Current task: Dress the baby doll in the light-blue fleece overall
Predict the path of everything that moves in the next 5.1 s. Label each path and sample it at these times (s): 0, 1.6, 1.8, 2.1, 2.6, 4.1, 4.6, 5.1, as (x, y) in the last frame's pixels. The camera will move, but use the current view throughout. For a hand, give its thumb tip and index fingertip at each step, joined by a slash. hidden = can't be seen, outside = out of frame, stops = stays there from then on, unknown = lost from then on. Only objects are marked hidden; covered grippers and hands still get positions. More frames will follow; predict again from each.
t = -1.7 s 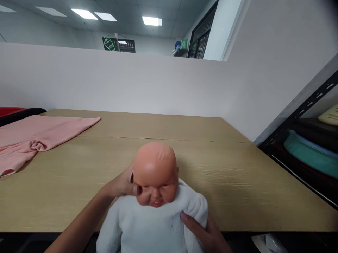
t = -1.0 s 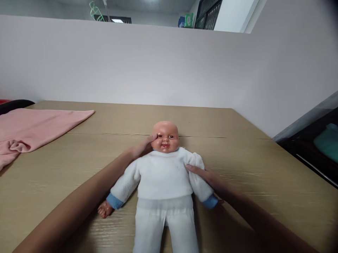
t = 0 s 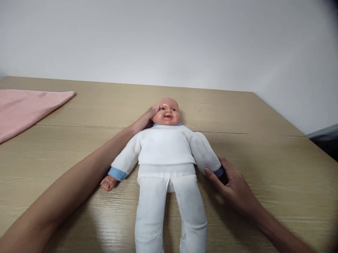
baby doll in white clothes: (167, 165) (166, 178) stops

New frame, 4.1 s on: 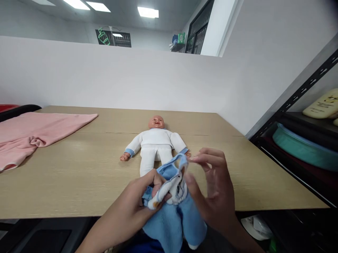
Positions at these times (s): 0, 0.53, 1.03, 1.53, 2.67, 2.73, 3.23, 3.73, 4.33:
light-blue fleece overall: (172, 207) (159, 224) (144, 221) (153, 215) (153, 205) (153, 203) (154, 205) (156, 202) (152, 189)
left hand: (169, 194)/(158, 198) (142, 244)/(175, 250) (137, 224)/(143, 198) (142, 195)/(149, 181) (139, 188)/(143, 194) (142, 193)/(147, 192) (139, 196)/(139, 194) (142, 191)/(142, 176) (136, 186)/(140, 171)
right hand: (189, 174)/(193, 161) outside/(153, 196) (153, 238)/(153, 230) (156, 224)/(147, 194) (143, 203)/(138, 182) (144, 195)/(142, 178) (154, 194)/(148, 182) unknown

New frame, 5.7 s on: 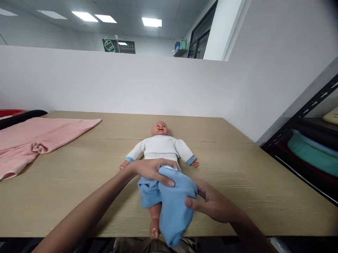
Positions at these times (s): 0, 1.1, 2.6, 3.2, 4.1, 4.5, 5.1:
light-blue fleece overall: (170, 198) (169, 196) (175, 203) (178, 202) (175, 201) (170, 199) (173, 202)
left hand: (173, 189)/(174, 178) (171, 199)/(171, 184) (168, 193)/(177, 184) (175, 201)/(178, 183) (174, 199)/(186, 172) (168, 193)/(186, 171) (173, 193)/(185, 168)
right hand: (185, 200)/(178, 193) (181, 214)/(179, 193) (179, 216)/(184, 203) (190, 213)/(189, 204) (189, 211)/(188, 201) (178, 207)/(184, 193) (183, 213)/(182, 198)

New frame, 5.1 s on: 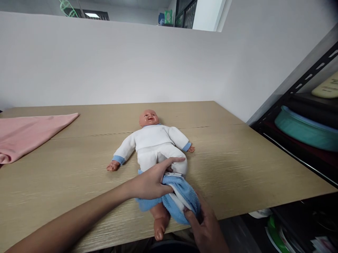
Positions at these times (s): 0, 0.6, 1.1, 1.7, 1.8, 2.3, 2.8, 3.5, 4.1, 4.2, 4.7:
baby doll in white clothes: (155, 148) (152, 149) (151, 149) (154, 143) (156, 141) (152, 135) (152, 135) (154, 138) stops
light-blue fleece overall: (173, 197) (167, 191) (165, 182) (170, 181) (169, 180) (165, 173) (162, 170) (160, 161) (162, 160) stops
left hand: (173, 190)/(183, 159) (172, 192)/(185, 163) (170, 187)/(174, 177) (176, 185)/(181, 167) (176, 173)/(176, 162) (151, 164)/(149, 156) unknown
right hand: (184, 206)/(182, 189) (178, 200)/(183, 185) unknown

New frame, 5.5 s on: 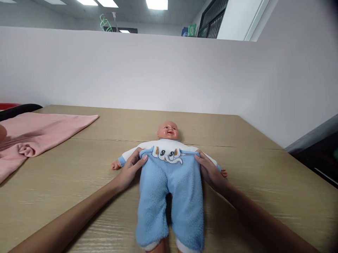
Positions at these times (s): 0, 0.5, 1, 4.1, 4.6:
light-blue fleece overall: (171, 187) (172, 186) (169, 181) (178, 181) (179, 181)
left hand: (147, 156)/(149, 157) (145, 152)/(145, 157) (142, 153)/(142, 156) unknown
right hand: (196, 155)/(190, 153) (187, 149)/(190, 142) (141, 152)/(135, 147) (161, 144)/(168, 148) (164, 147)/(168, 147)

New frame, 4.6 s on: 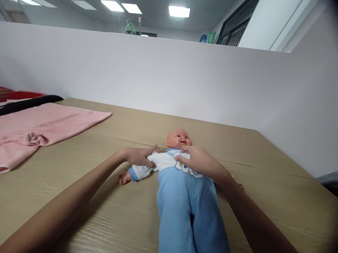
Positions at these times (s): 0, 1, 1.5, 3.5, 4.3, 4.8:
light-blue fleece overall: (189, 198) (191, 206) (186, 205) stops
left hand: (154, 168)/(161, 156) (193, 159)/(192, 152) (212, 171)/(209, 165) (195, 156)/(200, 152) (206, 163)/(205, 159) (166, 171)/(164, 172)
right hand: (176, 156)/(180, 157) (225, 186)/(223, 170) (234, 171)/(239, 160) unknown

